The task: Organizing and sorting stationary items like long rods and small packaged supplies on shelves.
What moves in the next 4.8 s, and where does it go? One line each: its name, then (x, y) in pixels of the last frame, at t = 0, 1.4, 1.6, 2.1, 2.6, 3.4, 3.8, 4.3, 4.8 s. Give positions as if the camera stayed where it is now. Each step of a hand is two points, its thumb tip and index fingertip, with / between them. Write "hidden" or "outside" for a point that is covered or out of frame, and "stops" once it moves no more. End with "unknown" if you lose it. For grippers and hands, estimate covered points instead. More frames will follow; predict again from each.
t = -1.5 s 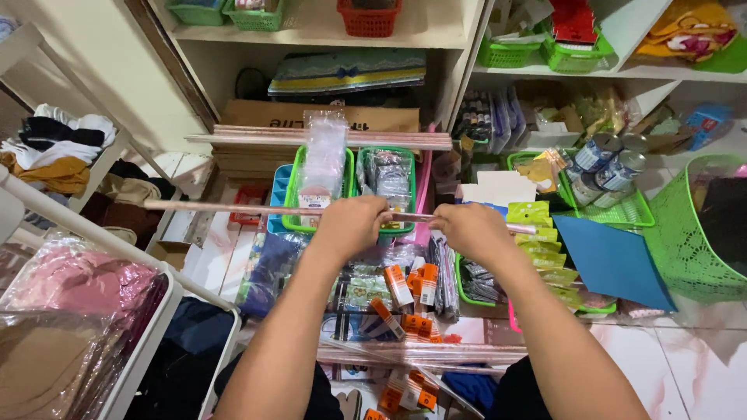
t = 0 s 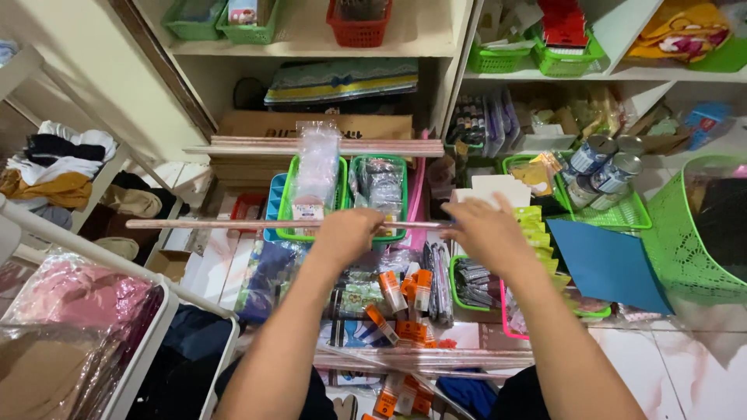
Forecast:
pink patterned wrapping roll: (317, 224) (439, 222) (434, 222) (460, 212) (454, 213) (427, 224) (410, 221) (388, 219) (380, 215)
left hand: (378, 226)/(379, 225) (381, 229)/(379, 219) (363, 221)/(368, 220) (332, 216)/(336, 212) (315, 218)/(320, 213) (393, 224)/(391, 222) (384, 220)/(380, 215) (361, 225)/(356, 218) (327, 221)/(331, 220)
right hand: (445, 236)/(449, 205) (449, 225)/(443, 224) (453, 224)/(448, 222) (480, 214)/(472, 213) (482, 215)/(472, 211) (448, 224)/(443, 223) (436, 224)/(436, 220) (451, 231)/(449, 221) (467, 232)/(466, 221)

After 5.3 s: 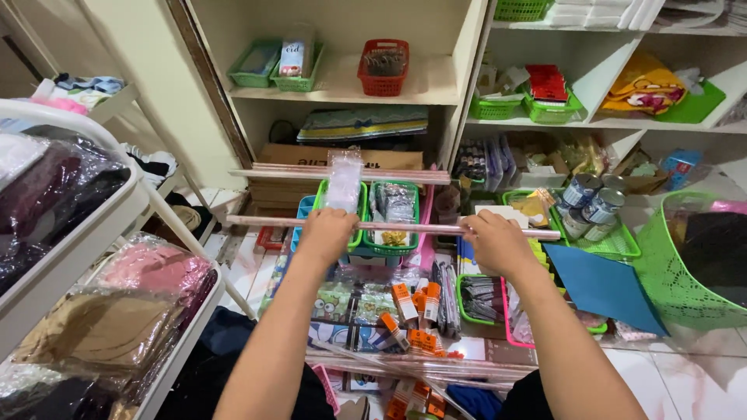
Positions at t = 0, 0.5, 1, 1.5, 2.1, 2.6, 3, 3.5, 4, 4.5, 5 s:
pink patterned wrapping roll: (393, 226) (369, 196) (360, 134) (349, 163) stops
white translucent wrapping roll: (397, 370) (397, 370) (397, 370) (397, 370) (397, 370) (397, 370) (397, 370) (395, 365) (393, 362) (389, 308) (395, 202)
left hand: (346, 228)/(352, 225) (325, 203)/(328, 198) (332, 145)/(328, 140) (328, 173)/(327, 170) (323, 172)/(326, 169) (301, 171)/(301, 165) (328, 206)/(317, 203) (383, 334)/(371, 322) (380, 354)/(379, 358) (364, 301)/(364, 290) (380, 204)/(386, 203)
right hand: (468, 235)/(465, 226) (442, 211)/(441, 198) (428, 151)/(426, 147) (410, 183)/(408, 174) (405, 182)/(402, 174) (404, 183)/(403, 178) (409, 202)/(406, 195) (402, 310)/(402, 306) (421, 373)/(413, 353) (417, 320)/(420, 324) (425, 221)/(424, 204)

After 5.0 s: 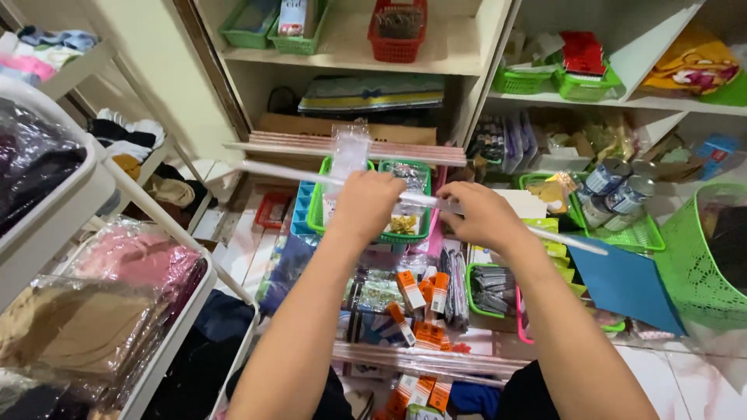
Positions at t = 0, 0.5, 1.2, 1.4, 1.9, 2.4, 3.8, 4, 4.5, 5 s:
white translucent wrapping roll: (416, 199) (438, 193) (430, 202) (425, 202) (420, 204) (423, 209) (375, 193) (373, 194) (361, 193) (335, 187)
left hand: (393, 195)/(399, 194) (419, 205)/(420, 199) (419, 213)/(419, 207) (409, 210)/(409, 210) (408, 214)/(398, 210) (421, 229)/(405, 209) (399, 205)/(402, 204) (392, 208)/(393, 204) (380, 203)/(383, 203) (388, 205)/(391, 203)
right hand: (444, 216)/(443, 196) (449, 208)/(445, 195) (443, 214)/(442, 209) (440, 219)/(441, 211) (454, 215)/(453, 216) (445, 220)/(456, 214) (452, 210)/(453, 202) (460, 211)/(458, 208) (464, 211)/(462, 204) (477, 216)/(469, 201)

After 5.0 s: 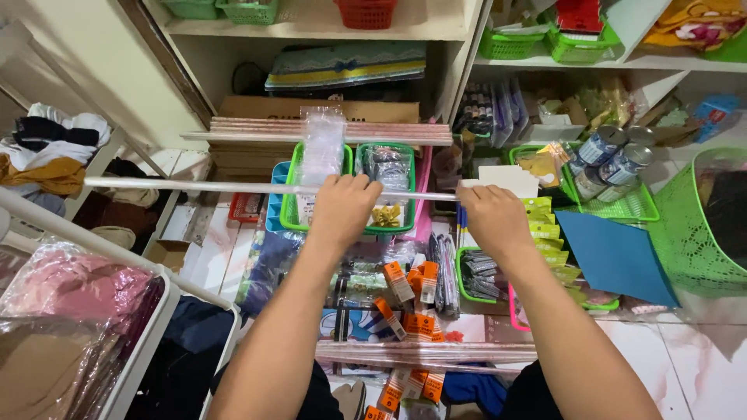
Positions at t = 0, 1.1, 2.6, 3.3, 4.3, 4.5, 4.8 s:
white translucent wrapping roll: (299, 190) (319, 196) (428, 209) (447, 221) (451, 222) (472, 221) (472, 222)
left hand: (368, 197)/(372, 195) (368, 201)/(372, 199) (385, 214)/(382, 211) (398, 220)/(396, 215) (325, 221)/(327, 224) (301, 224)/(303, 224) (288, 226)/(296, 225)
right hand: (467, 205)/(458, 189) (469, 205)/(466, 201) (447, 213)/(438, 207) (432, 220)/(426, 214) (421, 220)/(422, 219) (425, 217)/(424, 215) (429, 218)/(425, 216)

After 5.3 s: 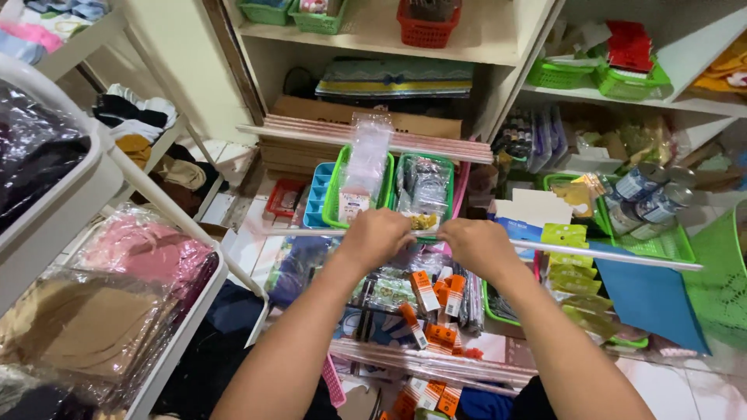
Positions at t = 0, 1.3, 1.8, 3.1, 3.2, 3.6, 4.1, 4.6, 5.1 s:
white translucent wrapping roll: (479, 240) (408, 225) (381, 213) (334, 205) (331, 200) (320, 202) (329, 206) (340, 216) (341, 213)
left hand: (414, 245)/(410, 228) (419, 231)/(424, 230) (404, 224)/(416, 219) (410, 224)/(418, 220) (408, 224)/(413, 222) (400, 222)/(410, 220) (399, 225)/(409, 222) (415, 240)/(417, 224) (404, 223)/(412, 221)
right hand: (444, 236)/(443, 235) (457, 233)/(457, 232) (462, 236)/(464, 230) (487, 244)/(483, 240) (487, 244)/(484, 236) (503, 253)/(491, 241) (494, 246)/(485, 235) (492, 243)/(484, 239) (487, 243)/(483, 232)

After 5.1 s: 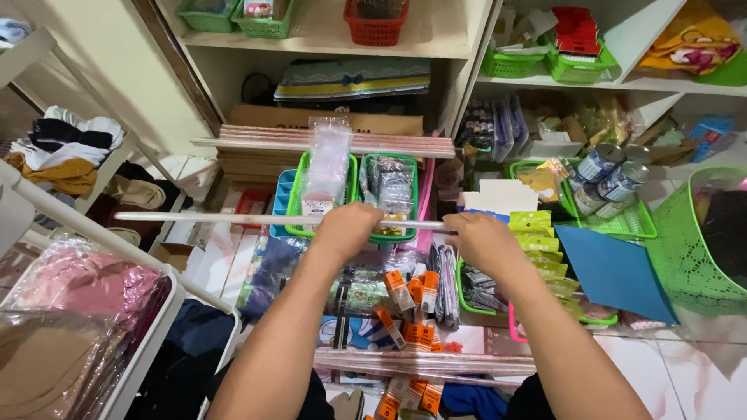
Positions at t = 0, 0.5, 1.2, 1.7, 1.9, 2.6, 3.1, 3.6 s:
white translucent wrapping roll: (303, 220) (296, 216) (294, 206) (300, 210) (303, 210) (340, 213) (373, 216) (382, 216)
left hand: (370, 224)/(378, 221) (356, 221)/(361, 222) (358, 216)/(362, 215) (361, 216)/(366, 216) (368, 217)/(371, 218) (372, 218)/(371, 214) (387, 228)/(379, 214) (383, 219)/(378, 214)
right hand: (454, 236)/(449, 226) (470, 236)/(459, 233) (458, 234)/(459, 223) (438, 235)/(437, 212) (443, 223)/(441, 219) (430, 229)/(429, 216) (428, 225)/(436, 219) (441, 222)/(448, 214)

